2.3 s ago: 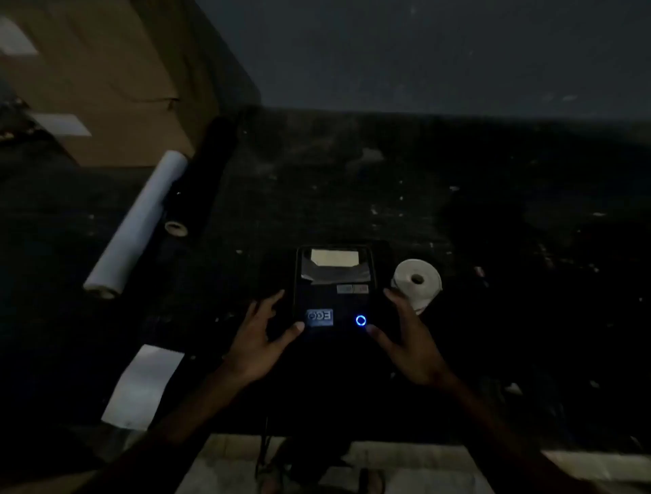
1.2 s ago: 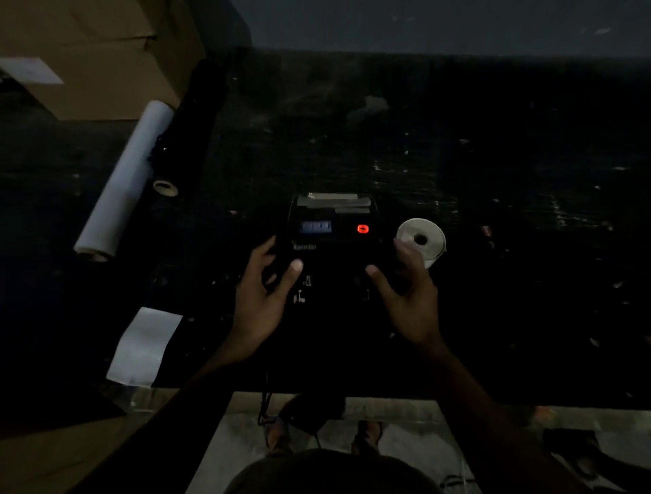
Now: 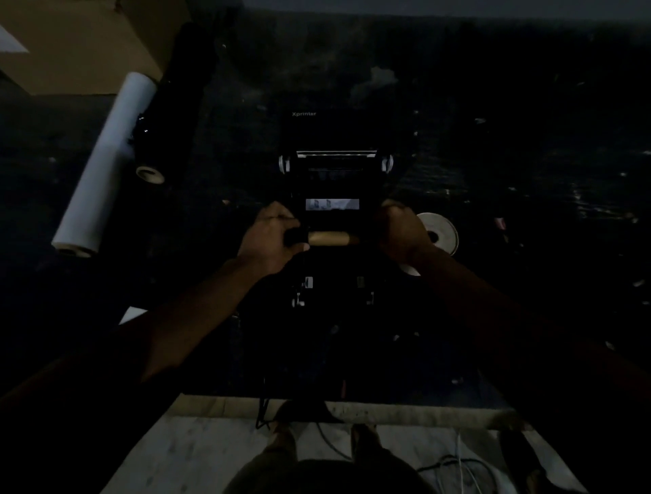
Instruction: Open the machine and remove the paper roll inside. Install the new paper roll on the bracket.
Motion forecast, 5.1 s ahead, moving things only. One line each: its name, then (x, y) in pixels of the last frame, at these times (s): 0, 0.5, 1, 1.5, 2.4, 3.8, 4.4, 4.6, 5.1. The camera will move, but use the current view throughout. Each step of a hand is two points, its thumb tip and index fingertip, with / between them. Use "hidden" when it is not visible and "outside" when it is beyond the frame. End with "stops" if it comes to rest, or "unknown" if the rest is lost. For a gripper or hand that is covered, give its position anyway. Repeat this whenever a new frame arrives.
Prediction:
white label paper roll: (436, 235) (436, 235) (436, 235) (436, 235) (436, 235) (441, 241) (435, 246) (437, 244) (442, 259)
empty brown cardboard core: (330, 238) (337, 221) (362, 282) (393, 295) (418, 331) stops
black roll spindle: (354, 239) (368, 224) (402, 289) (437, 309) hidden hidden hidden hidden hidden
black spindle guide plate: hidden (372, 206) (420, 277) (451, 320) hidden hidden hidden hidden hidden
small red sticker: hidden hidden (429, 270) (429, 270) (429, 270) hidden (435, 270) (438, 266) (465, 265)
left hand: (306, 249)/(298, 233) (302, 218)/(301, 212) (332, 277)/(331, 277) (373, 283)/(368, 282) (434, 313)/(424, 301) (465, 266)/(429, 245) (449, 267)/(428, 241) (456, 261)/(432, 244) (438, 244)/(426, 245)
right hand: (374, 235)/(377, 228) (370, 226)/(375, 220) (421, 295)/(426, 288) (444, 318)/(451, 316) (493, 328)/(493, 323) (469, 333)/(474, 329) (468, 337)/(478, 330) (473, 331)/(482, 325) (468, 275)/(480, 264)

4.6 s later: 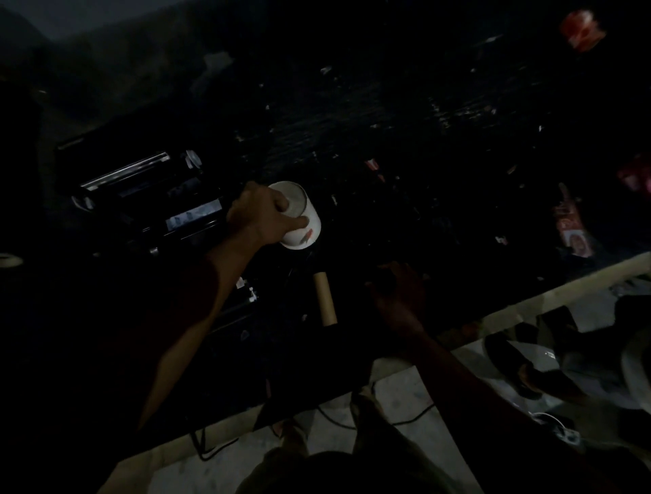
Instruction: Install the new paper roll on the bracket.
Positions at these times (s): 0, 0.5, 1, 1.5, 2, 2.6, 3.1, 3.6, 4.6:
white label paper roll: (295, 215) (285, 232) (267, 250) (238, 251) (233, 259) (215, 262) (204, 262) (211, 265) (208, 281)
black roll spindle: hidden hidden hidden hidden hidden (313, 241) (282, 237) (254, 247) (246, 259)
small red sticker: (307, 235) (295, 232) (279, 241) (299, 281) (313, 309) stops
left hand: (315, 224)/(292, 216) (268, 221)/(264, 225) (243, 246)/(244, 244) (204, 251)/(211, 254) (197, 262)/(206, 262) (174, 274)/(198, 261) (155, 276)/(187, 259) (172, 273)/(185, 267) (155, 292)/(179, 282)
right hand: (368, 282)/(380, 271) (297, 241)/(309, 225) (285, 251)/(289, 244) (329, 303)/(330, 295) (347, 296)/(357, 277) (335, 261)/(338, 245) (319, 242)/(315, 218) (258, 255)/(258, 241) (285, 269)/(296, 243)

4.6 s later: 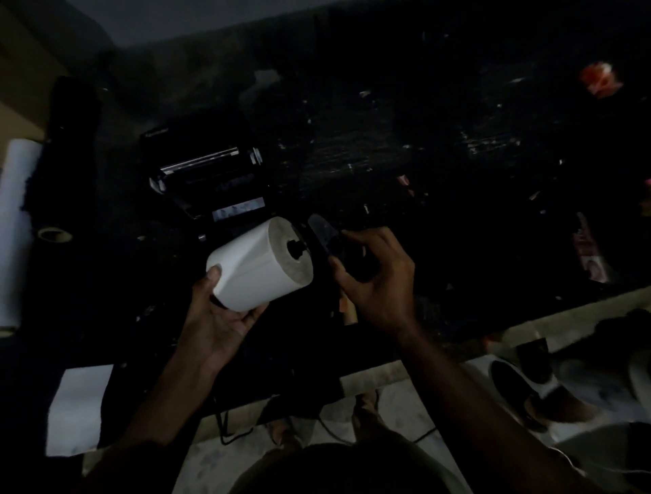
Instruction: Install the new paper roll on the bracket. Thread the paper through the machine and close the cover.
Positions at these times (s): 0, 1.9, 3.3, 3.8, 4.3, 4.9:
white label paper roll: (260, 265) (416, 252) (350, 247) (311, 254) (265, 270) (222, 273)
black roll spindle: (296, 249) (381, 243) (302, 244) hidden hidden hidden
black spindle guide plate: hidden hidden (309, 242) (271, 257) (224, 274) (184, 279)
left hand: (216, 268)/(235, 262) (330, 239)/(330, 246) (297, 226)/(296, 219) (258, 249)/(261, 228) (234, 276)/(235, 260) (202, 295)/(191, 275)
right hand: (337, 257)/(349, 235) (452, 247)/(430, 249) (384, 240)/(372, 241) (339, 241)/(340, 255) (289, 258)/(303, 263) (244, 268)/(254, 251)

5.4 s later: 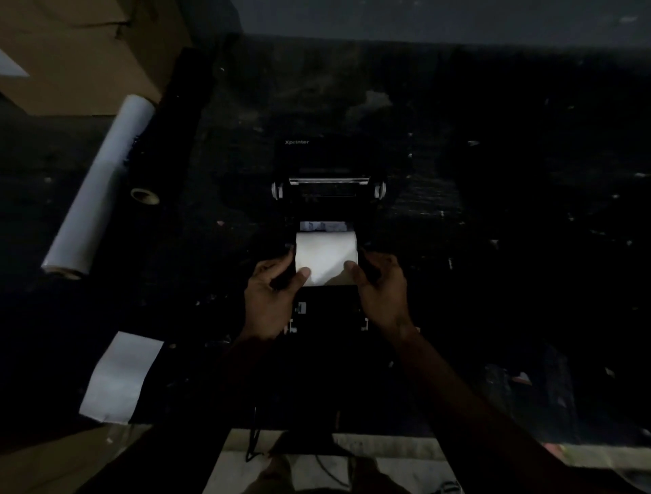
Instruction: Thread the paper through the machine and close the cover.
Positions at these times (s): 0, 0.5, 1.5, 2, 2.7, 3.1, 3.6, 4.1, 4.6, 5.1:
left hand: (309, 270)/(294, 253) (311, 268)/(300, 246) (312, 266)/(299, 245) (312, 274)/(298, 253) (309, 280)/(301, 281) (307, 267)/(300, 270) (312, 263)/(295, 273) (309, 287)/(304, 288) (306, 294)/(300, 289) (308, 294)/(301, 290)
right hand: (346, 262)/(355, 253) (348, 260)/(361, 252) (347, 265)/(362, 262) (350, 266)/(365, 262) (358, 279)/(359, 283) (344, 268)/(361, 273) (346, 270)/(357, 276) (356, 290)/(358, 287) (352, 290)/(359, 285) (354, 308)/(360, 298)

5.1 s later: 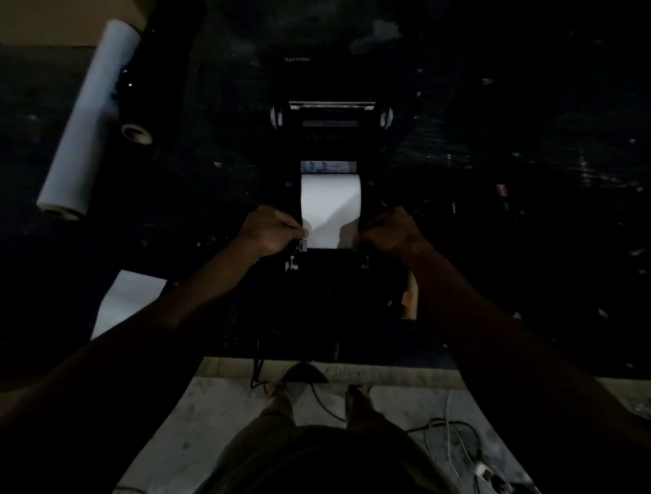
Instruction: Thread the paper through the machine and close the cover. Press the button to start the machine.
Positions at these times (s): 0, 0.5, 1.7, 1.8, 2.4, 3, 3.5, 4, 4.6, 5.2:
black label printer with hinged cover: (332, 106) (332, 106) (332, 106) (332, 106) (332, 106) (332, 106) (331, 100) (332, 164) (330, 213) (330, 217)
white label paper roll: (331, 204) (330, 203) (330, 204) (329, 204) (330, 205) (329, 205) (321, 352) stops
left hand: (309, 233)/(302, 230) (308, 237)/(294, 234) (318, 265)/(313, 264) (320, 276)/(314, 266) (312, 268)/(320, 262) (317, 301)/(322, 301) (261, 68)/(255, 80) (279, 158)/(269, 154) (288, 264)/(274, 228) (289, 269)/(271, 233)
right hand: (355, 246)/(361, 238) (337, 272)/(341, 250) (339, 278)/(344, 262) (340, 282)/(346, 266) (343, 279)/(348, 264) (354, 318)/(349, 306) (389, 63)/(390, 98) (378, 160)/(395, 152) (366, 270)/(387, 242) (365, 275)/(388, 244)

